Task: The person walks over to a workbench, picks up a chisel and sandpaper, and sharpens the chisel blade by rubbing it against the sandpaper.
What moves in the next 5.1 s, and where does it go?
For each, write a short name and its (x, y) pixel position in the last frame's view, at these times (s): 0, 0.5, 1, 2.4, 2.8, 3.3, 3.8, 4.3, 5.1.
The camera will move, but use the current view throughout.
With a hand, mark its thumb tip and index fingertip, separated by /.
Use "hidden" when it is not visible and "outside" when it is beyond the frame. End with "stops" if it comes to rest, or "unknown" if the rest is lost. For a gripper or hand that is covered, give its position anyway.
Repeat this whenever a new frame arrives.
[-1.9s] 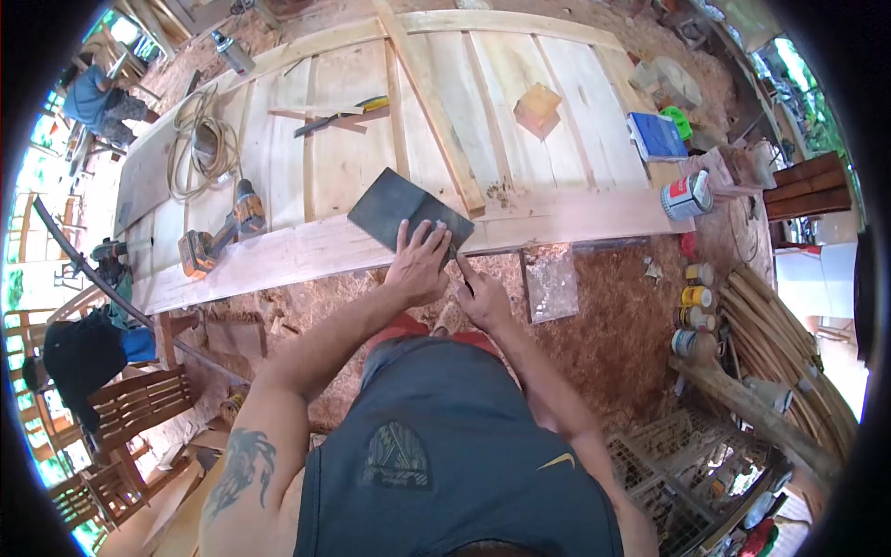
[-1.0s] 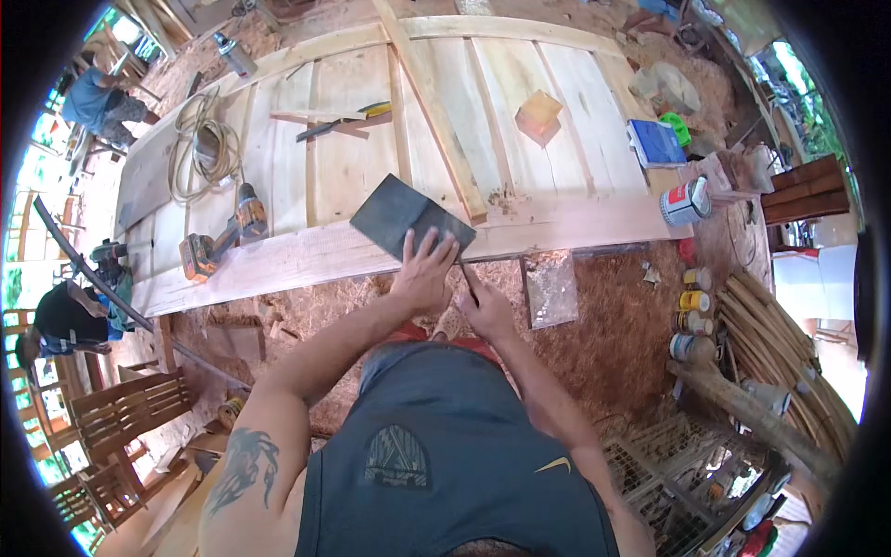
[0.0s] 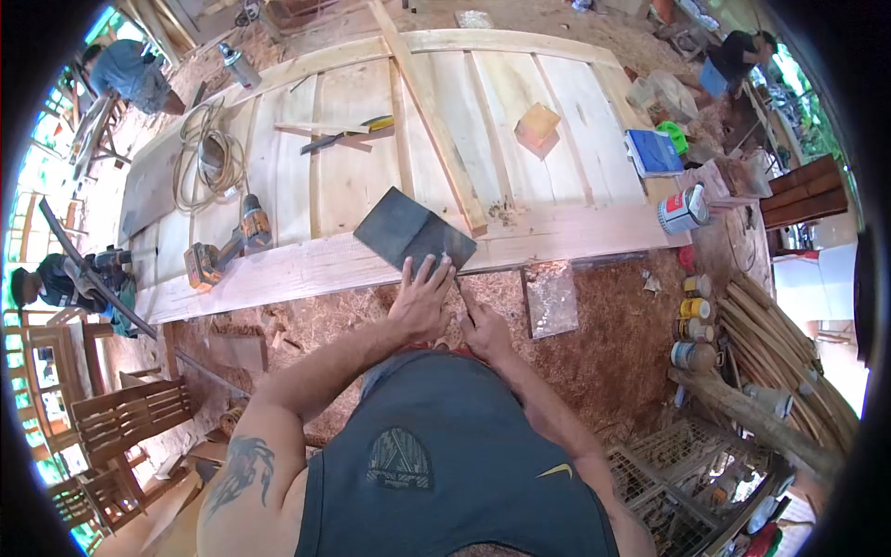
chisel with dark handle: (468, 312) (471, 289) (509, 294) (471, 296) stops
left hand: (449, 307)/(449, 262) (448, 284)/(449, 241) (444, 258)/(442, 224) (448, 297)/(458, 267) (450, 293)/(465, 265) (448, 300)/(463, 264) (446, 297)/(464, 261) (436, 281)/(438, 253) (437, 281)/(438, 252)
right hand: (460, 312)/(464, 282) (460, 296)/(463, 266) (521, 293)/(507, 261) (470, 304)/(467, 274) (471, 302)/(467, 277) stops

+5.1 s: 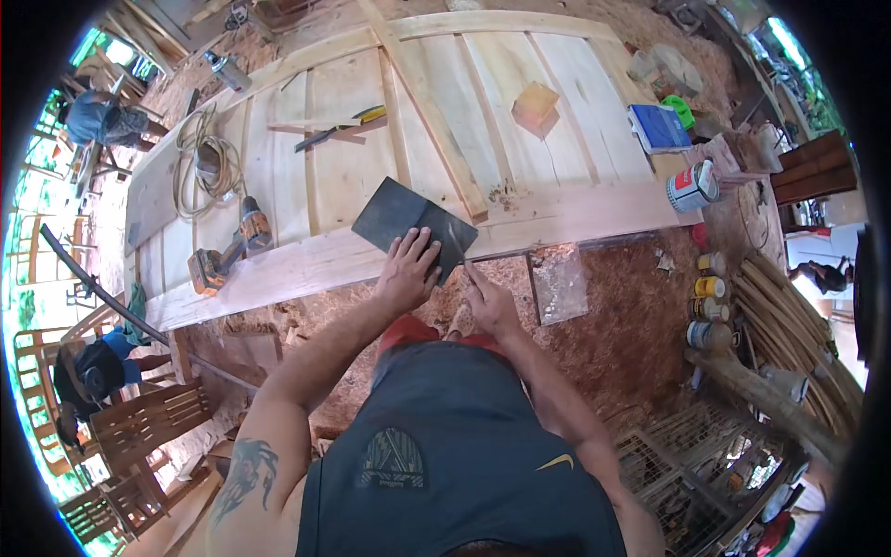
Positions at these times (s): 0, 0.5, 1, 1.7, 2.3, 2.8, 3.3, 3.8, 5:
chisel with dark handle: (473, 285) (473, 275) (474, 290) (475, 290) (472, 291) (472, 278) (473, 287) (472, 286) (491, 291)

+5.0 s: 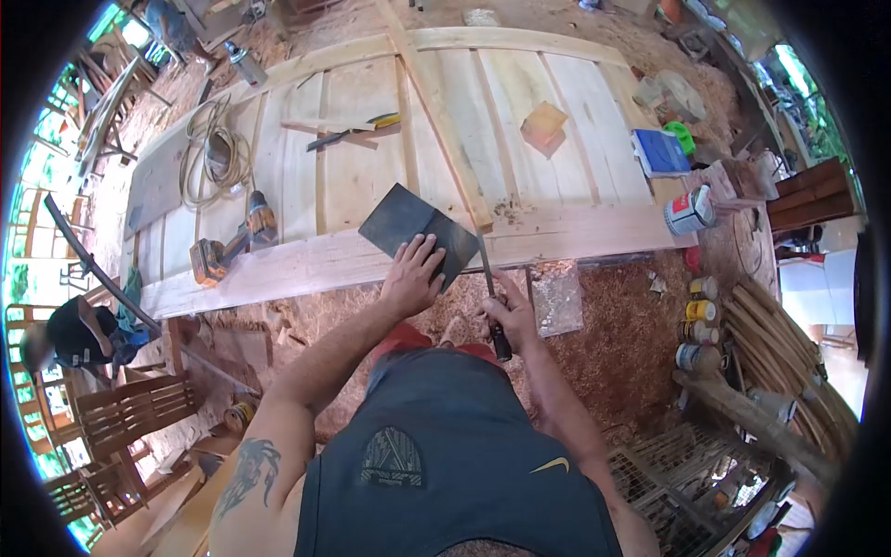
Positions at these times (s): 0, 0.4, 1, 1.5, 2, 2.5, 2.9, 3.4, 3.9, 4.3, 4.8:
chisel with dark handle: (493, 299) (501, 298) (488, 298) (477, 290) (476, 284) (475, 296) (473, 300) (477, 297) (479, 290) (474, 293) (473, 284)
right hand: (488, 303)/(488, 273) (517, 297)/(490, 265) (490, 284)/(482, 266) (470, 289)/(468, 261) (470, 282)/(467, 256) (469, 290)/(468, 265) (470, 298)/(469, 274) (476, 290)/(471, 264) (473, 279)/(469, 256) (469, 279)/(466, 258) (468, 272)/(467, 251)

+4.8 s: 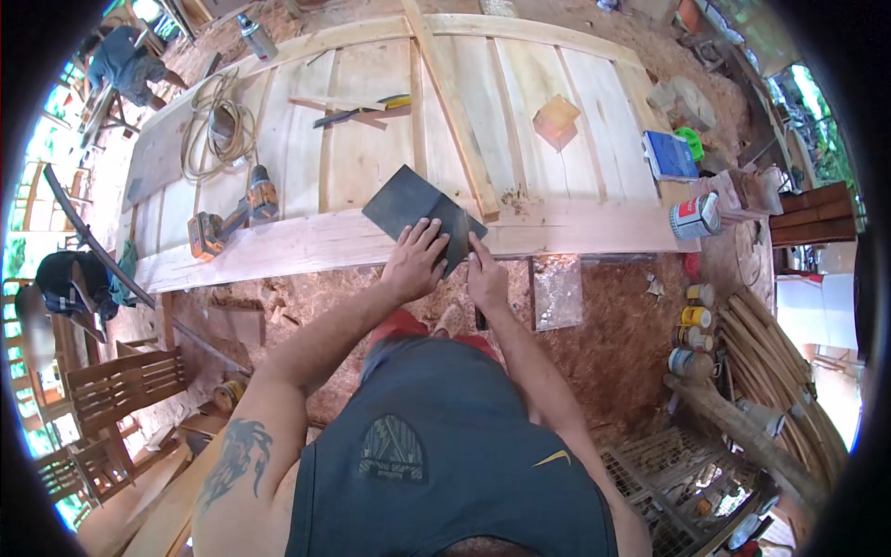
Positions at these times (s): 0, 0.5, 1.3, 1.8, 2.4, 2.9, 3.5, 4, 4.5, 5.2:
chisel with dark handle: (476, 272) (478, 293) (473, 273) (468, 285) (466, 273) (469, 284) (469, 287) (469, 268) (513, 282) (504, 304)
left hand: (445, 265)/(445, 236) (444, 264)/(445, 235) (440, 261)/(440, 238) (440, 260)/(440, 238) (439, 260)/(439, 239) (440, 261)/(440, 238) (440, 260)/(439, 238) (440, 261)/(439, 240) (447, 245)/(444, 227) (460, 199)/(469, 200)
right hand: (471, 259)/(472, 238) (475, 269)/(476, 248) (467, 263)/(467, 241) (460, 271)/(460, 249) (459, 261)/(459, 241) (461, 268)/(461, 247) (462, 268)/(462, 245) (464, 258)/(464, 236) (519, 254)/(507, 241) (512, 276)/(493, 276)

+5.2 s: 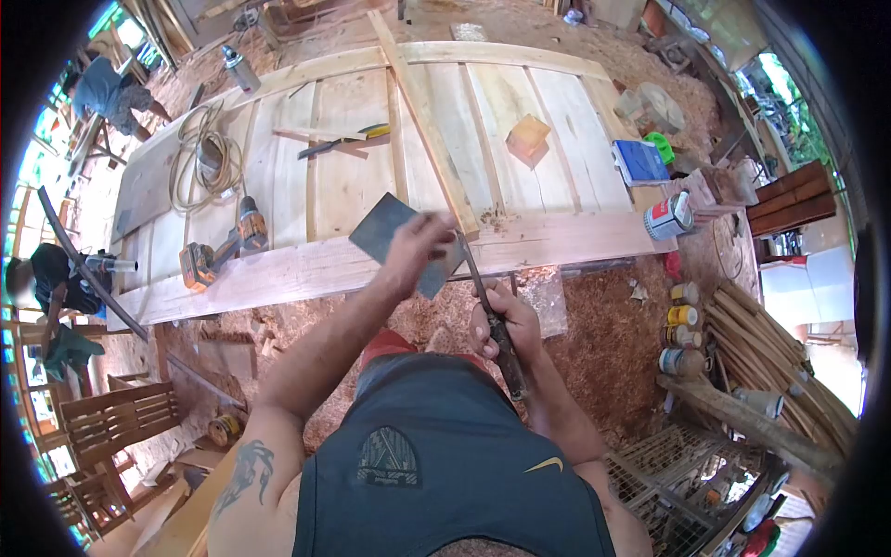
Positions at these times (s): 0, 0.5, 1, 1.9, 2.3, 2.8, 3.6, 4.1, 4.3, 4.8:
chisel with dark handle: (490, 313) (489, 310) (491, 315) (482, 281) (480, 282) (480, 281) (491, 302) (471, 268) (473, 270) (484, 283)
left hand: (442, 219)/(450, 220) (448, 245)/(463, 237) (447, 239)/(456, 247) (441, 282)/(432, 247) (434, 274)/(430, 245) (414, 263)/(407, 235) stops
right hand: (495, 287)/(478, 288) (492, 297)/(478, 292) (492, 303)/(482, 296) (468, 273)/(455, 258) (457, 263)/(443, 248) (447, 265)/(436, 245) (457, 284)/(446, 262) (438, 250)/(429, 229) (439, 252)/(430, 231) (447, 265)/(437, 244)

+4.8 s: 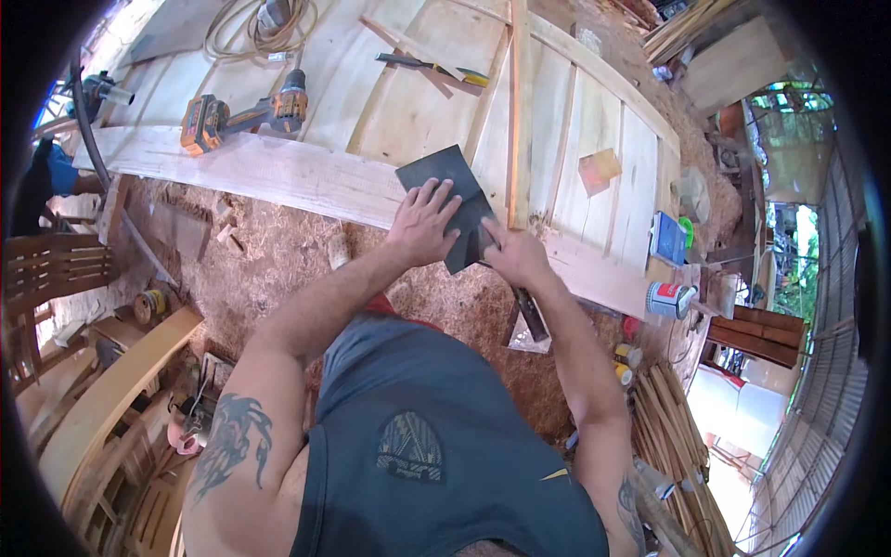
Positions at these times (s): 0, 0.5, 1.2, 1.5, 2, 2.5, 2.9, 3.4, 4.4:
chisel with dark handle: (515, 285) (507, 283) (507, 286) (518, 284) (520, 307) (544, 335) (543, 353) (533, 355) (550, 350)
left hand: (456, 233)/(458, 197) (456, 233)/(457, 197) (456, 232)/(457, 198) (456, 233)/(457, 197) (456, 231)/(458, 197) (522, 269)/(533, 246) (536, 302)/(545, 284) (520, 253)/(525, 261) (522, 259)/(517, 248)
right hand: (489, 251)/(485, 224) (482, 248)/(479, 220) (482, 254)/(480, 225) (489, 250)/(485, 222) (495, 271)/(490, 235) (555, 316)/(534, 263) (548, 337)/(525, 282) (534, 340)/(519, 296) (553, 332)/(538, 307)

